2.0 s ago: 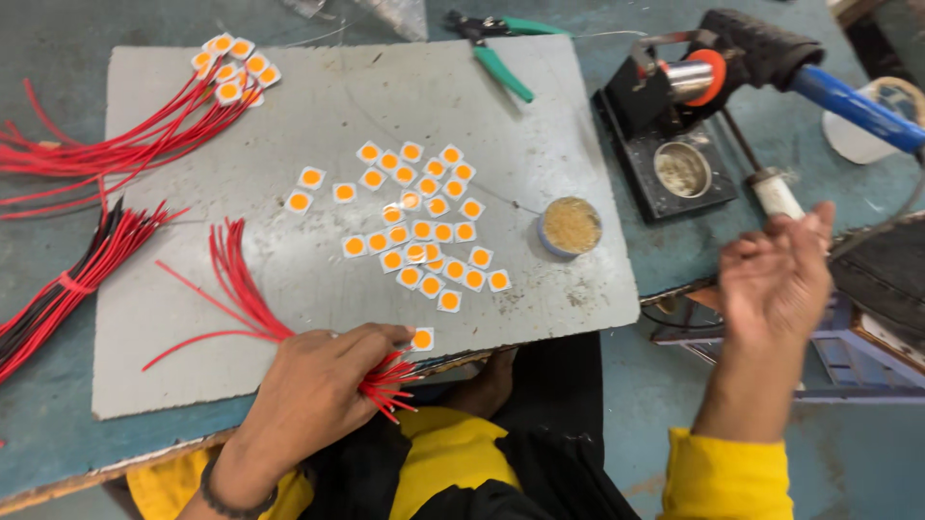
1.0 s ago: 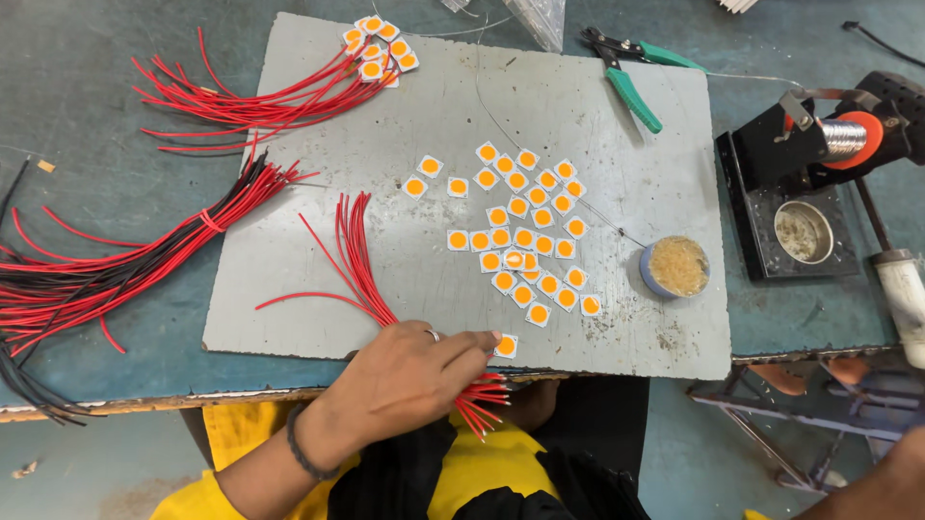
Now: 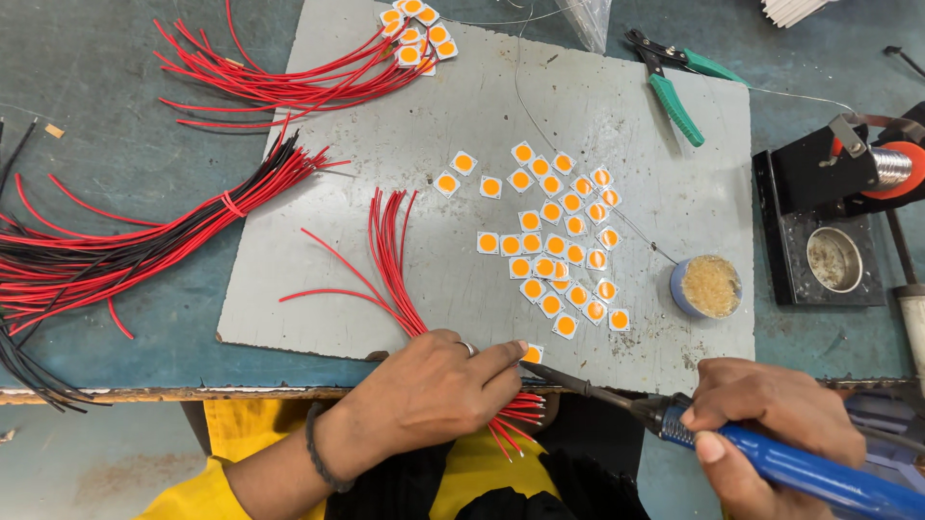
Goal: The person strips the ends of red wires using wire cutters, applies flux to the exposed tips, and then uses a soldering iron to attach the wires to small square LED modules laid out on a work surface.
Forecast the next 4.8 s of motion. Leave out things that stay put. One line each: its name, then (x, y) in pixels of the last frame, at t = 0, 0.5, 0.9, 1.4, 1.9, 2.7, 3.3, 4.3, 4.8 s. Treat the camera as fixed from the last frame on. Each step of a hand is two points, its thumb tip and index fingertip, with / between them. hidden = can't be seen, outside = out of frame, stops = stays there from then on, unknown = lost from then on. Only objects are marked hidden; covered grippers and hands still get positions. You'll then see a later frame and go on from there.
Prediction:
blue-handled soldering iron: (701, 429) (710, 430) outside (832, 450) (806, 438) (826, 434) (836, 438) (855, 446) (864, 455)
small bunch of red wires: (422, 338) (423, 338) (372, 336) (296, 310) (308, 300) (270, 280) (280, 314) (378, 330) (378, 331)
square white and orange LED module: (532, 354) (532, 354) (502, 369) (435, 261) (448, 227) (419, 221) (412, 190) (468, 166) (468, 166)
left hand: (490, 389)/(489, 375) (493, 398)/(490, 378) (444, 393)/(447, 375) (399, 319)/(390, 298) (413, 310)/(405, 288) (365, 254)/(365, 235) (399, 373)/(410, 314) (478, 379)/(496, 337) (478, 379)/(496, 337)
right hand: (704, 437)/(708, 422) (726, 433)/(729, 423) outside (849, 452)/(835, 438) (826, 443)/(813, 428) (858, 442)/(843, 432) (864, 446)/(849, 433) (894, 454)/(874, 438) (906, 468)/(886, 452)

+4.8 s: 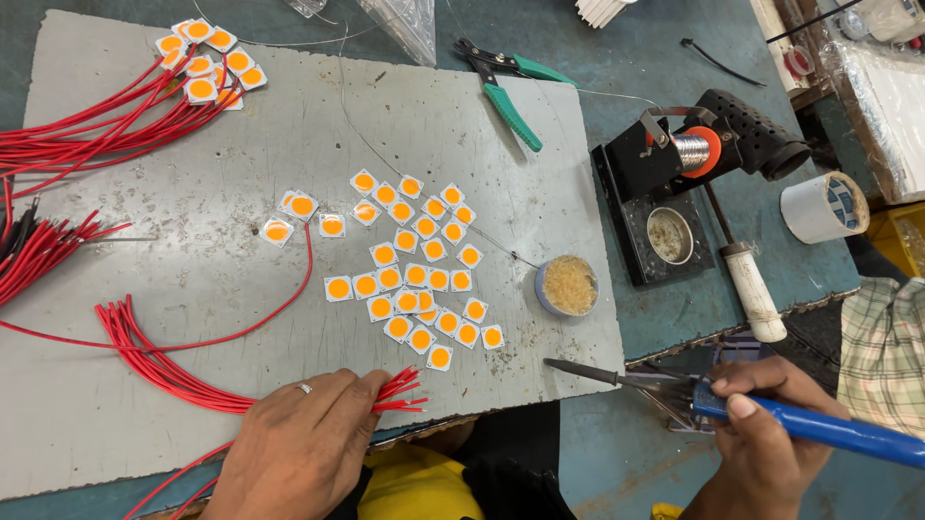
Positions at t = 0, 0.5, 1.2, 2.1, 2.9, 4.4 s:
blue-handled soldering iron: (715, 402) (709, 423) (755, 418) (643, 357) (477, 341) (471, 339)
small bunch of red wires: (238, 404) (237, 403) (229, 404) (255, 407) (260, 411) (272, 414)
square white and orange LED module: (439, 357) (439, 357) (439, 357) (439, 357) (433, 374) (423, 379)
left hand: (370, 424)/(380, 375) (369, 421)/(380, 376) (361, 422)/(374, 373) (387, 446)/(385, 416) (383, 462)/(387, 417) (385, 462)/(382, 431)
right hand: (746, 404)/(732, 392) (727, 430)/(725, 410) (788, 411)/(770, 406) (688, 412)/(666, 365) (443, 394)/(462, 369) (444, 381)/(452, 367)

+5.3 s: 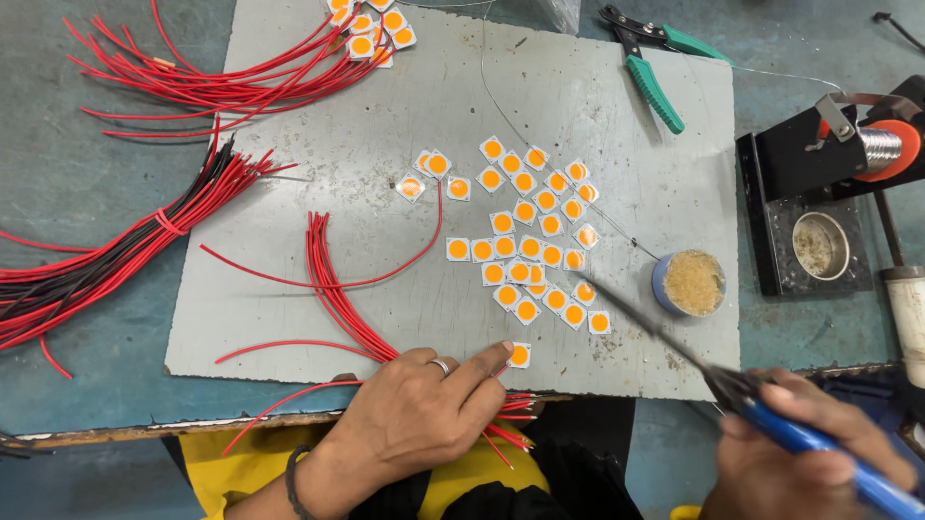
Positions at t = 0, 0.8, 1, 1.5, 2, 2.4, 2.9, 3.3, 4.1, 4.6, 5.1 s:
blue-handled soldering iron: (752, 404) (701, 428) (707, 431) (699, 427) (715, 424) (724, 428) (632, 324) (596, 323) (559, 323) (565, 331) (723, 443)
small bunch of red wires: (387, 355) (395, 354) (398, 354) (399, 357) (399, 357) (396, 356) (279, 335) (291, 325) (360, 350) (364, 346) (371, 344)
square white and orange LED module: (519, 355) (519, 355) (519, 355) (519, 355) (519, 355) (519, 355) (404, 252) (441, 251) (476, 287) (478, 289) (493, 310)
square white and orange LED module: (526, 311) (526, 311) (526, 311) (526, 311) (526, 311) (526, 311) (526, 311) (524, 356) (509, 353) stops
left hand: (483, 396)/(467, 395) (486, 395)/(479, 386) (489, 398)/(479, 388) (484, 404)/(475, 396) (483, 409)/(474, 396) (480, 409)/(473, 395) (377, 353)/(397, 307) (408, 346)/(410, 315) (461, 409)/(475, 376) (460, 393)/(462, 371) (465, 395)/(458, 381)
right hand: (759, 424)/(780, 387) (713, 438)/(706, 411) (723, 427)/(712, 414) (718, 434)/(705, 411) (728, 433)/(711, 409) (754, 439)/(731, 410) (619, 372)/(624, 335) (552, 362)/(578, 335) (525, 365)/(545, 337) (535, 370)/(552, 344) (742, 441)/(727, 414)

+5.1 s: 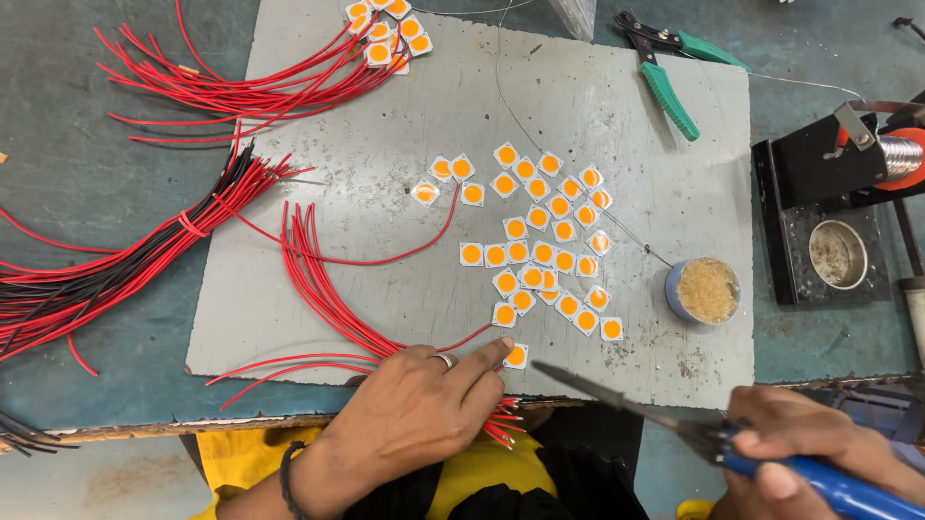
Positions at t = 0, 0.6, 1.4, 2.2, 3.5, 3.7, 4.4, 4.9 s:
blue-handled soldering iron: (737, 454) (706, 437) (681, 441) (677, 445) (564, 296) (589, 308) (558, 311) (578, 326)
small bunch of red wires: (383, 347) (386, 347) (386, 346) (384, 350) (278, 323) (286, 314) (364, 333) (378, 341)
square white and orange LED module: (504, 315) (505, 316) (505, 316) (505, 316) (428, 246) (436, 251) (449, 260) (449, 260)
square white and orange LED module: (516, 355) (516, 355) (516, 355) (516, 355) (420, 267) (436, 275) (456, 284) (456, 284)
square white and orange LED module: (522, 300) (522, 300) (522, 300) (522, 300) (519, 302) (535, 347) (520, 346) (516, 348)
left hand: (476, 399)/(469, 385) (479, 398)/(470, 385) (478, 400)/(476, 382) (475, 402)/(472, 386) (405, 319)/(402, 286) (415, 333)/(426, 290) (468, 386)/(471, 364) (474, 399)/(479, 371)
right hand: (757, 452)/(742, 424) (714, 442)/(709, 422) (678, 448)/(676, 429) (680, 450)/(674, 439) (556, 334)/(551, 314) (556, 349)/(572, 321) (526, 361)/(546, 325) (548, 358)/(567, 338)

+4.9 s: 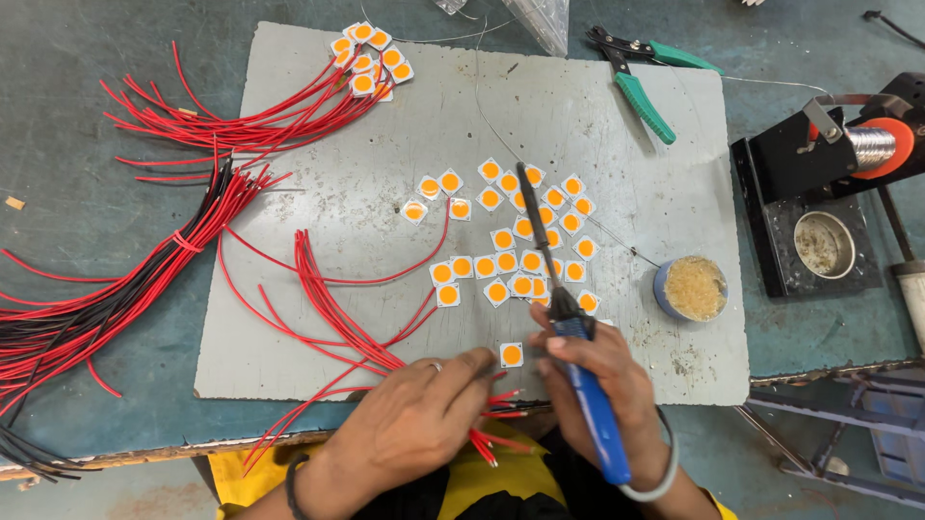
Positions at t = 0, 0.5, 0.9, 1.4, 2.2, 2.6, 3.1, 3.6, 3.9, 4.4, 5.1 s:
blue-handled soldering iron: (571, 329) (739, 387) (704, 434) (682, 426) (685, 428) (667, 432) (693, 422) (674, 422) (667, 421) (685, 422) (631, 294)
small bunch of red wires: (379, 355) (378, 362) (382, 365) (385, 365) (384, 366) (385, 366) (385, 368) (384, 367) (385, 367) (386, 368) (288, 350)
square white and orange LED module: (448, 295) (448, 295) (448, 295) (448, 295) (448, 295) (448, 295) (448, 295) (448, 295) (448, 295) (448, 295) (421, 300)
square white and orange LED module: (512, 354) (512, 354) (512, 354) (512, 354) (512, 354) (512, 354) (512, 354) (512, 354) (512, 354) (512, 354) (415, 267)
left hand: (475, 407)/(479, 379) (485, 409)/(470, 398) (487, 404)/(475, 395) (486, 402)/(480, 389) (486, 408)/(482, 391) (480, 408)/(478, 396) (480, 411)/(479, 397) (480, 411)/(481, 394) (480, 412)/(478, 394) (479, 412)/(477, 395) (412, 352)/(402, 329)
right hand: (545, 363)/(560, 342) (771, 417)/(768, 375) (729, 445)/(721, 424) (687, 444)/(681, 419) (685, 442)/(680, 419) (665, 446)/(658, 425) (697, 434)/(689, 412) (674, 440)/(671, 417) (669, 439)/(666, 415) (695, 442)/(685, 415) (621, 340)/(621, 296)

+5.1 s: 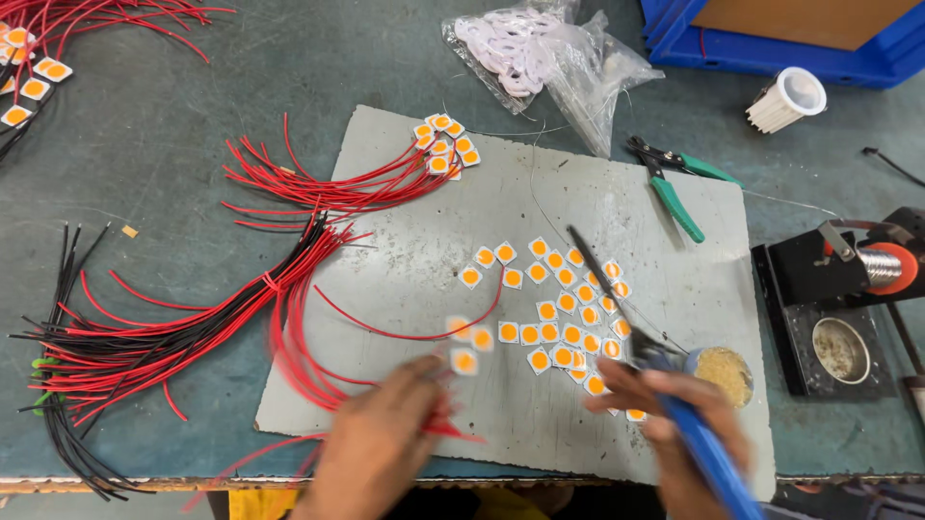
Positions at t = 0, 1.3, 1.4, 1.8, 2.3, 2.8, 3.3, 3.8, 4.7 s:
blue-handled soldering iron: (662, 378) (569, 392) (566, 396) (707, 447) (694, 511) (673, 509) (684, 502) (661, 517) (674, 519)
small bunch of red wires: (325, 396) (388, 407) (387, 408) (390, 414) (390, 419) (386, 419) (385, 420) (365, 419) (367, 420)
square white and orange LED module: (481, 338) (506, 355) stops
square white and orange LED module: (458, 329) (389, 294) stops
square white and orange LED module: (509, 332) (523, 419) (516, 426) stops
left hand: (441, 412)/(435, 387) (474, 472)/(483, 444) (473, 466)/(484, 442) (490, 469)/(476, 462) (489, 471)/(476, 464) (485, 470)/(477, 459) (482, 472)/(478, 456) (470, 474)/(461, 462) (470, 470)/(464, 458)
right hand: (651, 423)/(652, 380) (534, 438)/(556, 404) (531, 439)/(555, 410) (714, 483)/(716, 443) outside/(721, 512) outside/(676, 512) (686, 515)/(692, 507) outside outside

